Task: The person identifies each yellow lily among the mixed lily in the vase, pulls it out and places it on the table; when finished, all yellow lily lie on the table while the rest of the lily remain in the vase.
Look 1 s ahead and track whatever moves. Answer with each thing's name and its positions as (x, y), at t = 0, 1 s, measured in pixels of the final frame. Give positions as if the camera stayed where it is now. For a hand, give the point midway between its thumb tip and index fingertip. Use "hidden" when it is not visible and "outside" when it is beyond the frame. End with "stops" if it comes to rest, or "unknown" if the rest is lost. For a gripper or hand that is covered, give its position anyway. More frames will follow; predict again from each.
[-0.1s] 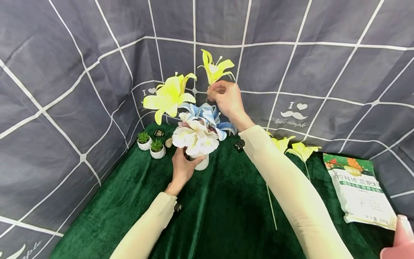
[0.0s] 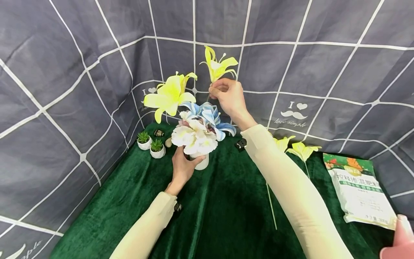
yellow lily: (217, 68) (235, 51)
right hand: (212, 88) (225, 75)

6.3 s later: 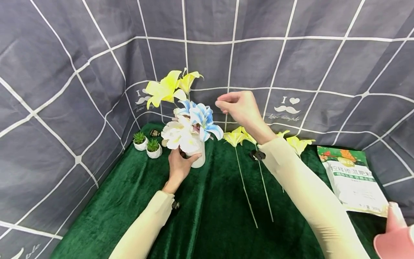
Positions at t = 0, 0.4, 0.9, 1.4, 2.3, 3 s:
yellow lily: (188, 81) (188, 81) (187, 81) (188, 81) (198, 73) (203, 62)
right hand: (218, 102) (198, 94) (190, 96) (189, 99) (198, 91) (202, 83)

